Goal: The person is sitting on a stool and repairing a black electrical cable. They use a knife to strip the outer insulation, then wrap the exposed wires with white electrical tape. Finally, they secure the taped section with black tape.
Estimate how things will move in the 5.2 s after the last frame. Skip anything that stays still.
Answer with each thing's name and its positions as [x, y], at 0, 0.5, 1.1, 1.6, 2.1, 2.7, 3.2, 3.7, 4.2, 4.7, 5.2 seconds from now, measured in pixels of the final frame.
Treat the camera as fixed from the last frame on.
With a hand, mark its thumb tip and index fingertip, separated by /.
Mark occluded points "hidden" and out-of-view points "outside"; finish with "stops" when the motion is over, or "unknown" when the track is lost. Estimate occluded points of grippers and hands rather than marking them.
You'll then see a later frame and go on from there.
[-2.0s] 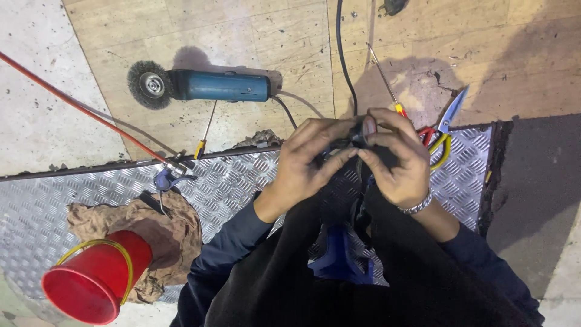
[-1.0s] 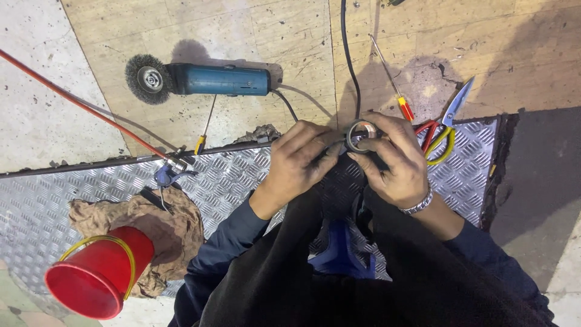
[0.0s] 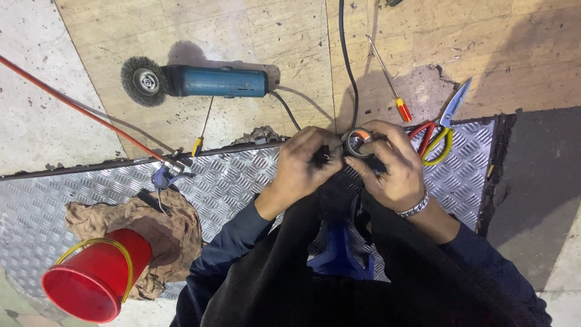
black electrical tape roll: [360, 143] [373, 152] [349, 150] [349, 151] [345, 153] hidden hidden [349, 194] [349, 160] [344, 159] [341, 156]
black electrical cable: [356, 95] [366, 100] [365, 102] [364, 104] [361, 105] [360, 106] [350, 95] [347, 101] [356, 102] [354, 102] [351, 104]
left hand: [342, 151]/[337, 148] [344, 157]/[341, 145] [327, 156]/[338, 138] [329, 157]/[337, 142] [343, 166]/[338, 148] [338, 161]/[336, 151] [338, 161]/[337, 154] [329, 160]/[326, 143] [331, 154]/[334, 133] [333, 151]/[331, 137] [338, 151]/[324, 138]
right hand: [345, 154]/[363, 150] [373, 152]/[368, 156] [347, 153]/[347, 145] [348, 149]/[348, 151] [340, 149]/[343, 151] [347, 157]/[346, 151] [342, 139]/[339, 120] [350, 173]/[350, 177] [348, 169]/[352, 163] [343, 169]/[347, 166] [338, 161]/[339, 160]

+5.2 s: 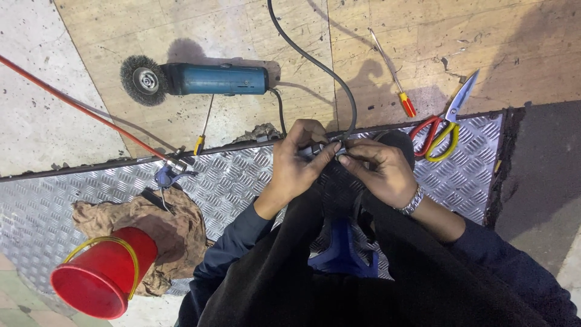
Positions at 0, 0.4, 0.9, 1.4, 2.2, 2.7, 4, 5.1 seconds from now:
black electrical tape roll: [342, 153] [343, 153] [330, 139] [335, 144] [329, 145] [319, 171] [339, 152] [380, 141]
black electrical cable: [351, 98] [352, 99] [362, 95] [357, 97] [358, 95] [361, 92] [366, 89] [374, 89]
left hand: [338, 147]/[324, 134] [342, 148]/[332, 144] [329, 156]/[326, 150] [337, 171]/[332, 134] [328, 154]/[326, 130] [313, 166]/[324, 157] [325, 158]/[339, 142] [369, 139]/[361, 130]
right hand: [339, 157]/[340, 157] [340, 160]/[342, 154] [343, 153]/[344, 150] [340, 159]/[347, 162] [338, 153]/[338, 150] [336, 157]/[337, 154] [352, 140]/[354, 134] [376, 152]/[377, 149]

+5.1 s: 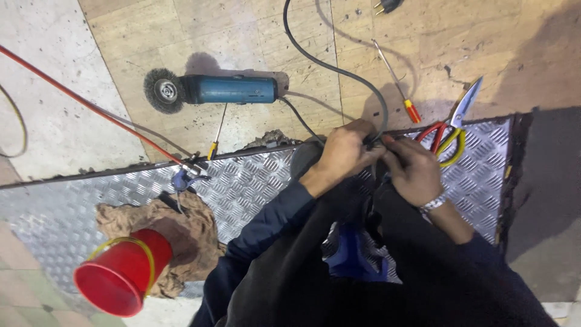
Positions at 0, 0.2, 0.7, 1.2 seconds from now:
black electrical tape roll: [385, 145] [388, 167] [444, 88] [438, 86]
black electrical cable: [379, 96] [332, 80] [363, 84] [353, 87]
left hand: [375, 144]/[367, 135] [342, 112]/[337, 108] [345, 126]/[332, 118] [236, 79]/[227, 97]
right hand: [382, 156]/[382, 153] [389, 179]/[390, 173] [426, 104]/[445, 78] [403, 27]/outside

